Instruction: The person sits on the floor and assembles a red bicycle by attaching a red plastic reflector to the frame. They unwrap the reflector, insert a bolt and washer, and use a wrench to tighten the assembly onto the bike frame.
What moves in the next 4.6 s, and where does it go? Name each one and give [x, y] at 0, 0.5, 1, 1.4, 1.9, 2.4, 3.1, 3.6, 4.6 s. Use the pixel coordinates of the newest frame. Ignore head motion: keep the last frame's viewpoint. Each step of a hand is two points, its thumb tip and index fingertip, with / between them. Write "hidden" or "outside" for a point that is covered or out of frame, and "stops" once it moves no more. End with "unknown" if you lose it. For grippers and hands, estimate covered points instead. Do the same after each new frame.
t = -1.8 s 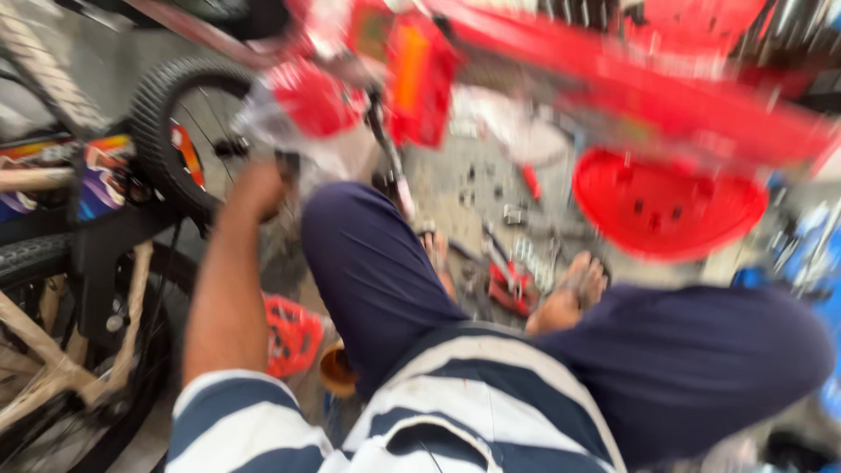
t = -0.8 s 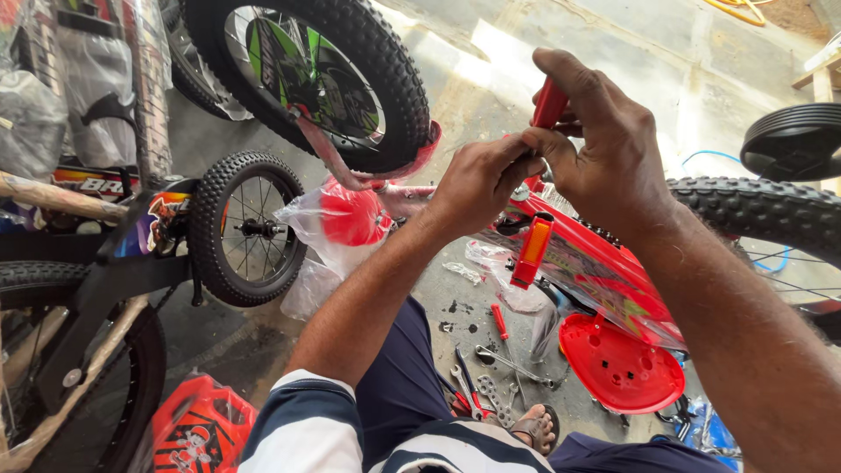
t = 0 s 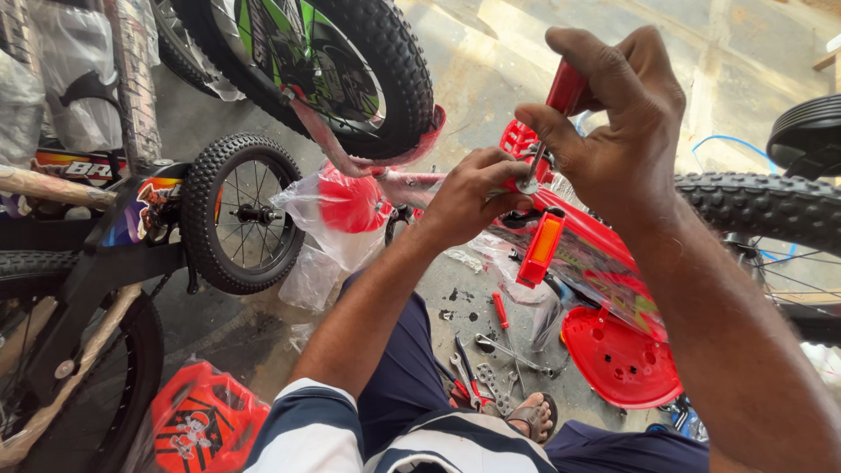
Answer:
red-handled screwdriver: [555, 116] [548, 115] [560, 109] [565, 116] [572, 106] [571, 108] [754, 141] [620, 334] [487, 373]
silver screw with wide washer: [527, 184] [525, 187] [528, 187] [530, 186] [534, 186] [536, 184] [551, 186] stops
left hand: [529, 207]/[530, 172] [528, 205]/[525, 170] [528, 205]/[527, 168] [534, 209]/[531, 168] [534, 206]/[531, 167] [535, 204]/[533, 167] [494, 193]/[461, 170] [487, 229]/[507, 215] [488, 232]/[482, 216]
right hand: [529, 118]/[559, 40] [519, 102]/[552, 33] [523, 115]/[556, 29] [533, 110]/[576, 30] [535, 100]/[572, 24] [533, 115]/[573, 26] [715, 159]/[820, 113] [609, 352]/[625, 310] [490, 395]/[481, 367]

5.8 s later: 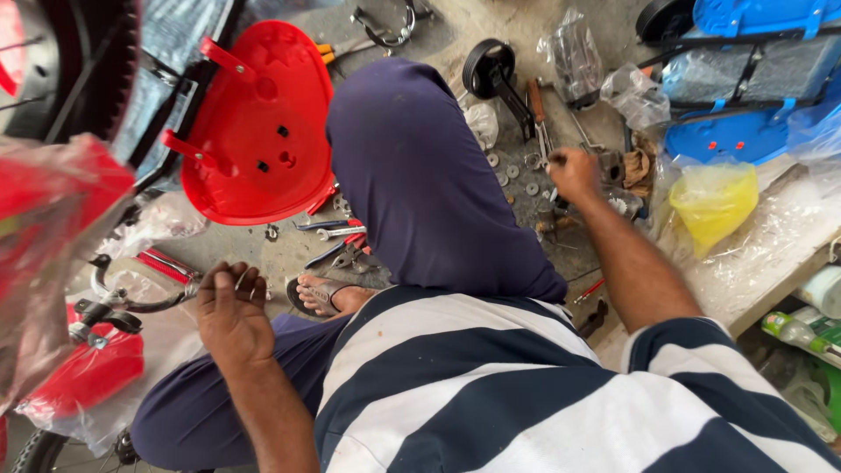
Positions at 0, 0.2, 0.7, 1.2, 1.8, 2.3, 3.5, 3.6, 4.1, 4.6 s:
thin metal bolt: [240, 280] hidden hidden hidden hidden hidden hidden hidden [214, 259] [218, 244]
small metal washer: [532, 189] [532, 189] [532, 189] [524, 183] [515, 175] [521, 175] [302, 277] hidden hidden hidden
left hand: [221, 280]/[220, 271] [250, 267]/[248, 259] [266, 262]/[263, 255] [267, 262]/[264, 255] [273, 262]/[271, 256] [275, 260]/[273, 253] [299, 274]/[292, 265] [259, 277]/[254, 277] [207, 264]/[209, 253] [221, 251]/[218, 237]
right hand: [547, 165]/[550, 153] [534, 183]/[537, 172] [516, 190]/[520, 187] [512, 185]/[512, 181] [511, 183]/[510, 173] [515, 180]/[513, 174] [369, 275]/[349, 262] [373, 254]/[367, 244] [345, 276]/[325, 260] [361, 210]/[365, 210]

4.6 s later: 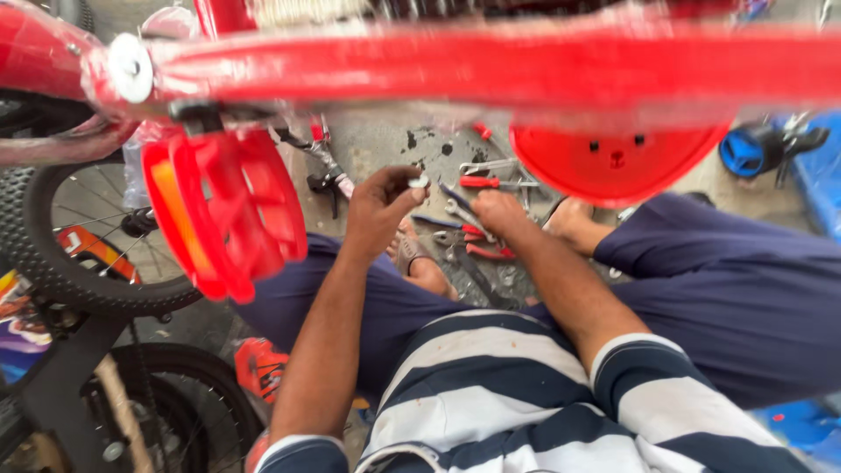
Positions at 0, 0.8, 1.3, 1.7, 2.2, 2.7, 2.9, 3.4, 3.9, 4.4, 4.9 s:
small metal washer: hidden [461, 186] [433, 174] [426, 177] [420, 177] hidden hidden hidden hidden hidden hidden
left hand: [415, 190]/[417, 175] [417, 178]/[424, 164] [423, 178]/[425, 168] [417, 175]/[422, 163] [412, 175]/[409, 165] [298, 122]/[287, 93] [302, 113]/[295, 92] [318, 119]/[304, 93] [326, 122]/[309, 95] [310, 117]/[294, 85] [349, 132]/[342, 105]
right hand: [477, 213]/[478, 214] [457, 200]/[456, 192] [439, 174]/[441, 164] [435, 175]/[434, 165] [426, 174]/[427, 165] [355, 124]/[348, 114] [351, 112]/[352, 88] [359, 112]/[361, 83] [359, 111]/[361, 100] [375, 127]/[372, 106] [371, 125]/[364, 107]

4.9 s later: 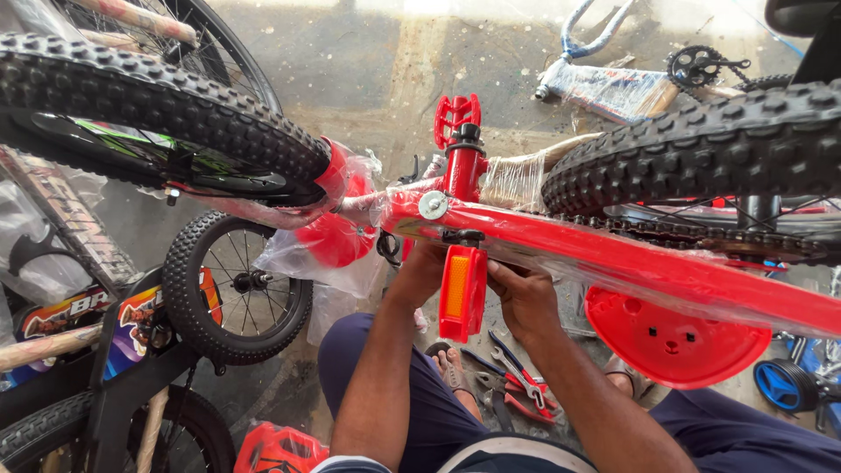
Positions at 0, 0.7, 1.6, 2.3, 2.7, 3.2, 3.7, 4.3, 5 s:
left hand: [468, 263]/[469, 241] [473, 274]/[478, 268] [453, 247]/[451, 229] [453, 239]/[454, 227] [453, 242]/[450, 225] [453, 244]/[453, 228] [455, 244]/[451, 226] [457, 247]/[452, 224] [458, 252]/[456, 229]
right hand: [493, 266]/[492, 251] [498, 268]/[505, 252] [483, 255]/[486, 229] [495, 253]/[495, 239] [490, 258]/[491, 242] [483, 249]/[488, 233] [494, 248]/[487, 230] [487, 251]/[484, 233] [480, 249]/[477, 238]

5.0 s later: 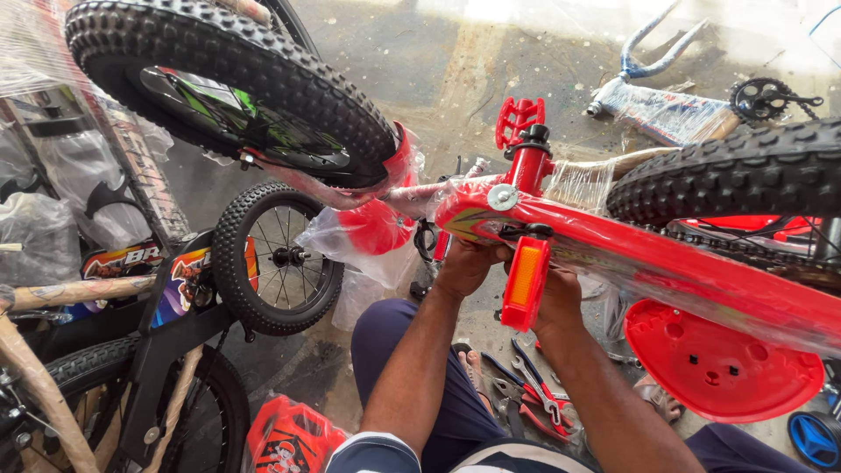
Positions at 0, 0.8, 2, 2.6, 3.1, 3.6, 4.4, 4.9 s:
left hand: [504, 253]/[504, 230] [507, 250]/[508, 232] [480, 259]/[481, 248] [506, 243]/[507, 228] [505, 248]/[496, 220] [506, 248]/[497, 219] [512, 255]/[508, 230] [513, 252]/[511, 234]
right hand: [528, 252]/[523, 242] [537, 270]/[537, 252] [531, 252]/[537, 242] [535, 265]/[543, 247] [533, 264]/[541, 249] [540, 260]/[545, 244] [531, 260]/[520, 253] [536, 253]/[524, 251]

